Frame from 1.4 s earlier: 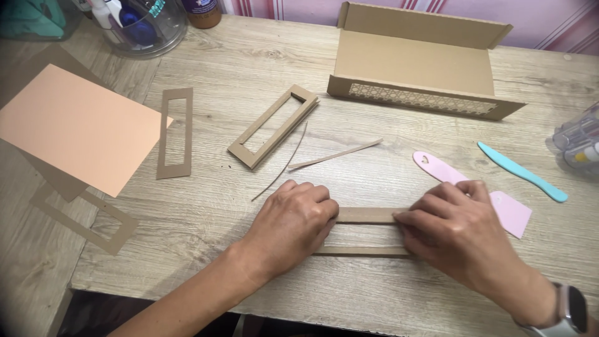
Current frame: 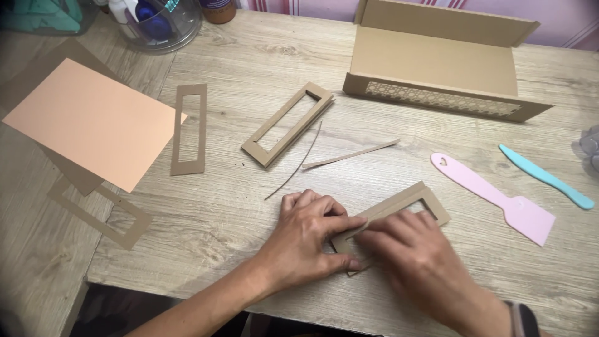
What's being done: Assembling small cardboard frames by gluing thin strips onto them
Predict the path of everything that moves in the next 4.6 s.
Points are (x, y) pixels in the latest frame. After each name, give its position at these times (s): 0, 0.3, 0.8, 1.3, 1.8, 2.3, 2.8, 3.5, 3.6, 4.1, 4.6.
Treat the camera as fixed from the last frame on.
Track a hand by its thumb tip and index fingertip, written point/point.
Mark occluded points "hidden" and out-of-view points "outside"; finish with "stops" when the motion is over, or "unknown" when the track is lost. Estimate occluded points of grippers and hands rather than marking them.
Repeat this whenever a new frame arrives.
brown cardboard window frame: (389, 227) (389, 229) (390, 228) (390, 230) (368, 235) (362, 237) (387, 232) (382, 223) (382, 223) (385, 220) (394, 228)
left hand: (361, 268)/(366, 222) (364, 269)/(365, 225) (361, 270)/(365, 224) (368, 245)/(365, 222) (354, 218)/(351, 218) (346, 225)/(354, 219) (345, 225)/(357, 217) (422, 220)/(419, 218) (430, 218)/(420, 217) (427, 231)/(422, 220) (419, 237)/(419, 223)
right hand: (363, 254)/(359, 235) (365, 251)/(353, 241) (373, 248)/(367, 234) (415, 219)/(417, 204) (377, 224)/(378, 220) (361, 220)/(374, 218) (427, 234)/(412, 220) (439, 262)/(445, 228) (437, 262)/(446, 229) (437, 259)/(446, 226) (440, 268)/(448, 231)

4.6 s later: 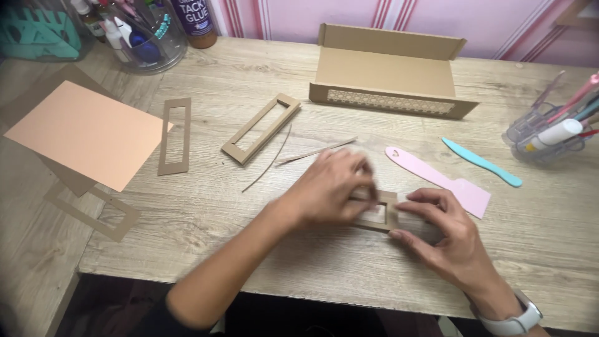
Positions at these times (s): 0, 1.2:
left hand: (374, 213)/(374, 202) (310, 220)/(297, 161)
right hand: (393, 239)/(397, 206) (371, 232)/(376, 220)

